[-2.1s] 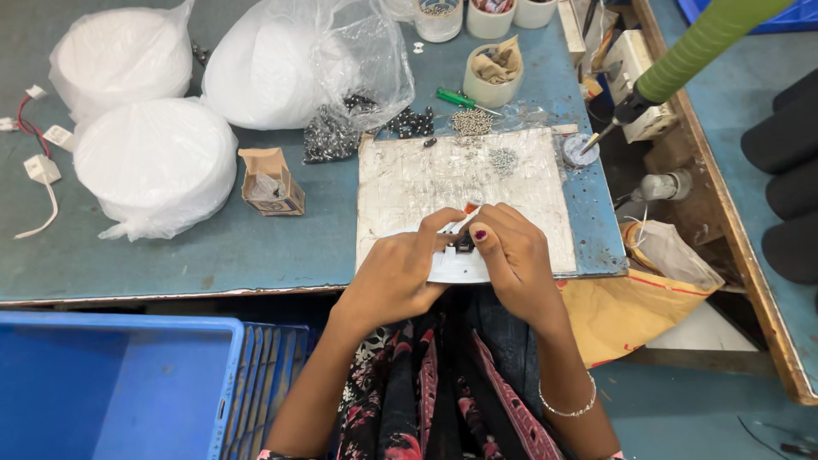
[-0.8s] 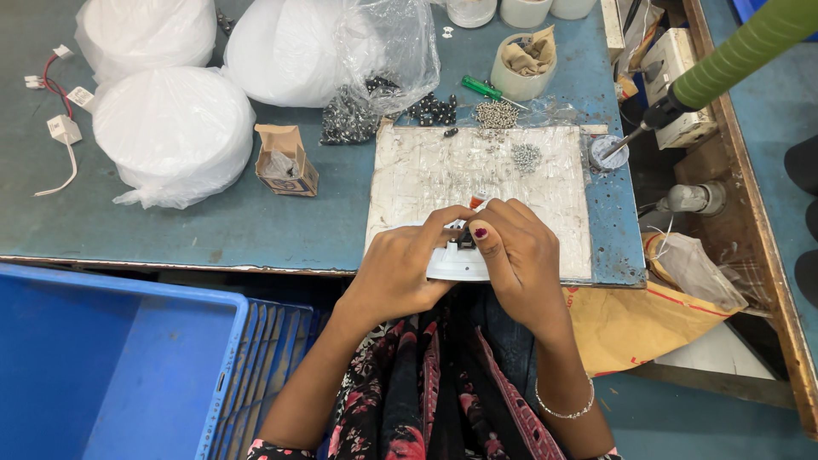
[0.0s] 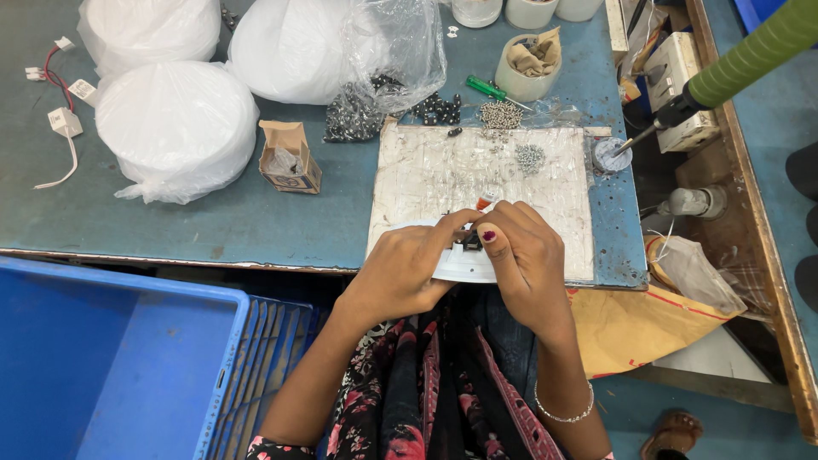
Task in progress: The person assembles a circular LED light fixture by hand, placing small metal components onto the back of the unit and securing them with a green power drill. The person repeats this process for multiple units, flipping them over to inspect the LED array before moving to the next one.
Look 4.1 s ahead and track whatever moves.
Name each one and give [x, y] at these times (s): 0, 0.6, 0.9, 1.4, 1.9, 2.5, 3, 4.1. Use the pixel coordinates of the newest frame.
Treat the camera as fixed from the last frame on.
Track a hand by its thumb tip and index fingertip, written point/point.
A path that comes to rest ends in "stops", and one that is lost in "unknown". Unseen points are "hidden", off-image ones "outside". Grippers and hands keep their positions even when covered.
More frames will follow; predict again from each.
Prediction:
left hand: [450, 273]/[471, 206] [453, 273]/[473, 207] [469, 274]/[473, 211] [475, 267]/[467, 218] [482, 261]/[465, 219] [464, 267]/[473, 214] [432, 271]/[475, 203] [412, 263]/[472, 183]
right hand: [485, 224]/[477, 231] [487, 225]/[479, 234] [483, 225]/[475, 234] [481, 222]/[471, 230] [481, 218]/[476, 229] [491, 216]/[489, 228] [489, 216]/[485, 226] [460, 281]/[471, 219]

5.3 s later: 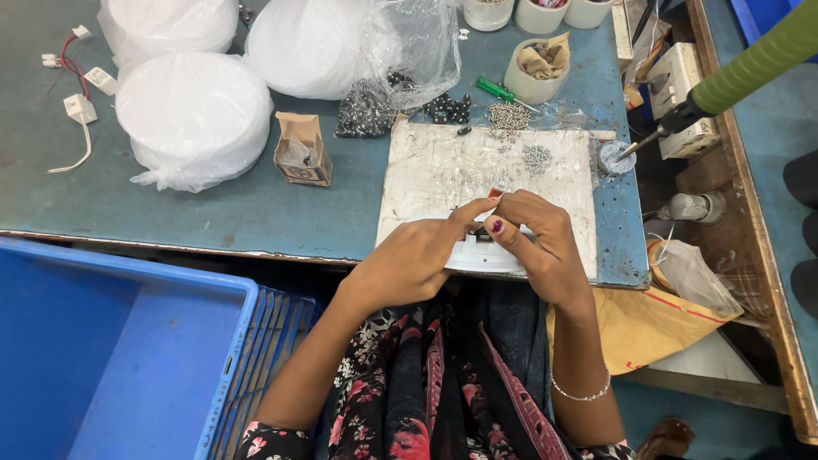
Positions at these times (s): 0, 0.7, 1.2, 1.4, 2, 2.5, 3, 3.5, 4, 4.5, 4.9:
round white LED light fixture: [477, 253] [488, 235] [486, 232] [484, 236] [485, 241] [472, 242] [470, 242] [470, 244] [473, 246] [475, 240] [479, 237]
left hand: [439, 264]/[484, 188] [466, 265]/[479, 259] [486, 260]/[485, 238] [485, 254]/[461, 230] [457, 255]/[458, 242] [460, 271]/[470, 256] [461, 258]/[456, 243] [462, 256]/[433, 229] [435, 257]/[444, 236] [469, 267]/[474, 258] [469, 259]/[471, 248]
right hand: [493, 223]/[488, 224] [509, 194]/[510, 209] [504, 194]/[506, 206] [498, 199]/[498, 208] [495, 206]/[499, 213] [482, 210]/[493, 216] [480, 210]/[491, 217] [486, 213]/[496, 218] [489, 217]/[498, 221] [488, 212]/[498, 220] [495, 206]/[502, 214]

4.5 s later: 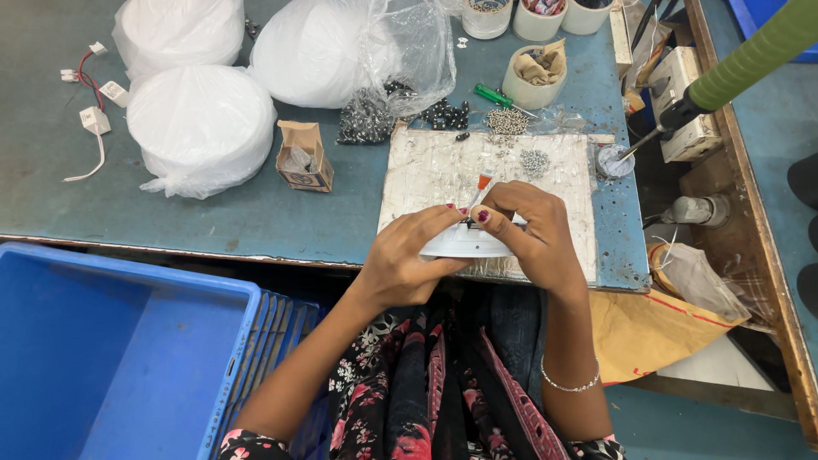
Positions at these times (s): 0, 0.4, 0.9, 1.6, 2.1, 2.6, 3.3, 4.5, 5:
left hand: [460, 269]/[465, 259] [460, 261]/[462, 250] [444, 249]/[422, 234] [441, 260]/[488, 254] [467, 269]/[465, 257] [476, 262]/[435, 227] [437, 256]/[425, 234] [469, 254]/[472, 202] [465, 256]/[472, 206]

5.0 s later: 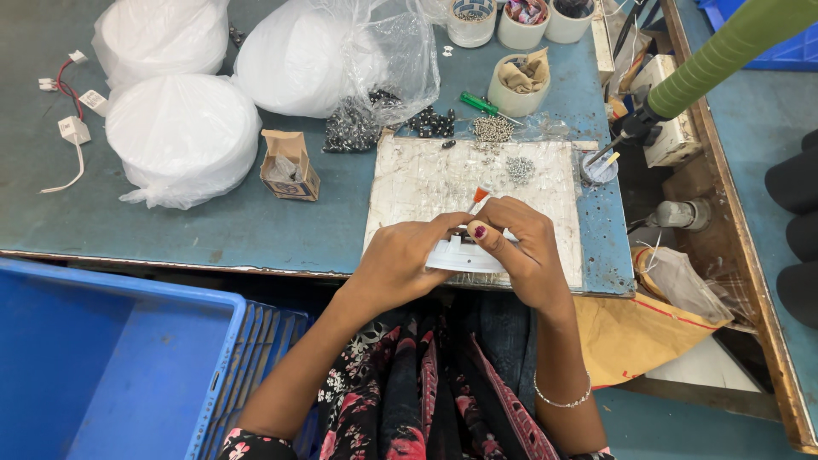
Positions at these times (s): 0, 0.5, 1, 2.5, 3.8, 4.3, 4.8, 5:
left hand: [458, 263]/[464, 213] [456, 268]/[448, 225] [458, 272]/[467, 233] [461, 287]/[474, 262] [477, 278]/[487, 242] [477, 270]/[486, 236] [475, 269]/[486, 233] [478, 271]/[483, 230]
right hand: [476, 226]/[478, 234] [475, 230]/[486, 245] [476, 216]/[474, 248] [530, 196]/[529, 191] [494, 279]/[486, 275] [490, 274]/[487, 271] [489, 273]/[487, 270] [485, 268]/[496, 267]

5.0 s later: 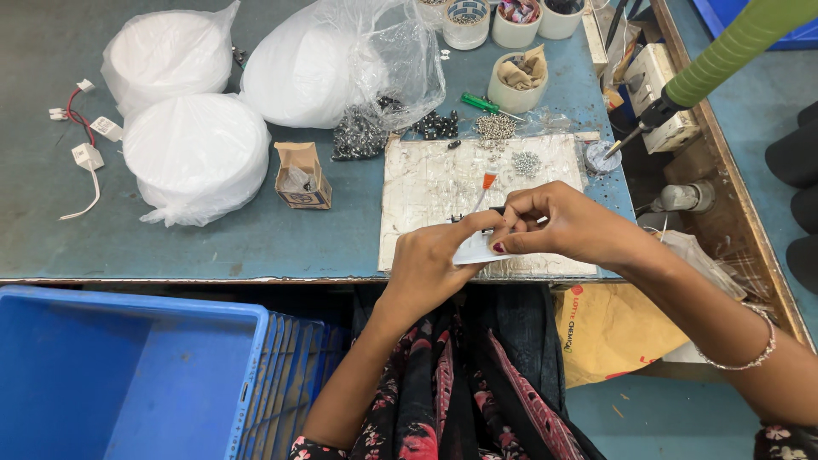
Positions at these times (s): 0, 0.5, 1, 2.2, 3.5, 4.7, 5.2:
round white LED light fixture: [477, 244] [479, 246] [487, 243] [487, 251] [483, 247] [456, 230] [457, 256]
green electric screwdriver: [713, 61] [713, 61] [713, 61] [758, 242] [739, 253] [782, 87] [782, 87]
left hand: [492, 256]/[496, 215] [491, 256]/[500, 224] [486, 258]/[496, 225] [494, 264]/[504, 231] [493, 257]/[499, 226] [400, 226]/[396, 213] [460, 275]/[413, 213]
right hand: [500, 253]/[509, 251] [505, 256]/[509, 252] [710, 76]/[799, 27] outside/[736, 199] outside/[678, 210] [532, 241]/[557, 203] [507, 278]/[487, 236]

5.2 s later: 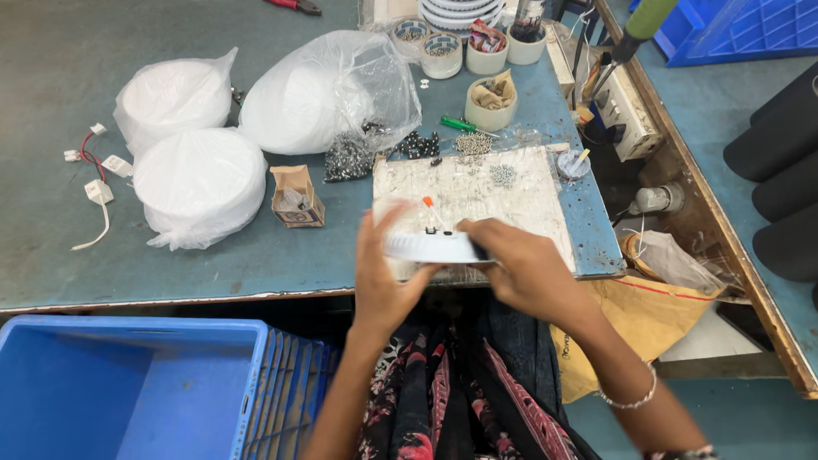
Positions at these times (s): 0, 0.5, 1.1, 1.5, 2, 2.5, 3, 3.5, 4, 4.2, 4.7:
round white LED light fixture: [438, 245] [434, 264] [434, 253] [439, 247] [438, 244] [438, 243] [435, 238] [438, 236] [445, 239] [451, 239] [452, 242]
green electric screwdriver: [643, 24] [643, 24] [643, 24] [643, 24] [643, 24] [643, 24] [643, 24] [643, 24] [643, 24] [643, 24] [582, 80]
left hand: [443, 263]/[395, 206] [448, 277]/[441, 221] [444, 263]/[445, 232] [447, 269]/[443, 241] [446, 266]/[443, 240] [450, 257]/[450, 232] [459, 249]/[458, 222] [460, 244]/[464, 218] [462, 244]/[465, 219] [462, 245]/[462, 219] [467, 249]/[464, 221]
right hand: [487, 264]/[466, 226] [456, 292]/[443, 250] [446, 220]/[452, 242] [510, 173]/[508, 167] [485, 180]/[488, 177] [502, 218]/[495, 215] [470, 252]/[465, 252] [475, 247]/[472, 250] [476, 247]/[476, 244] [502, 204]/[502, 204] [646, 70]/[629, 59]

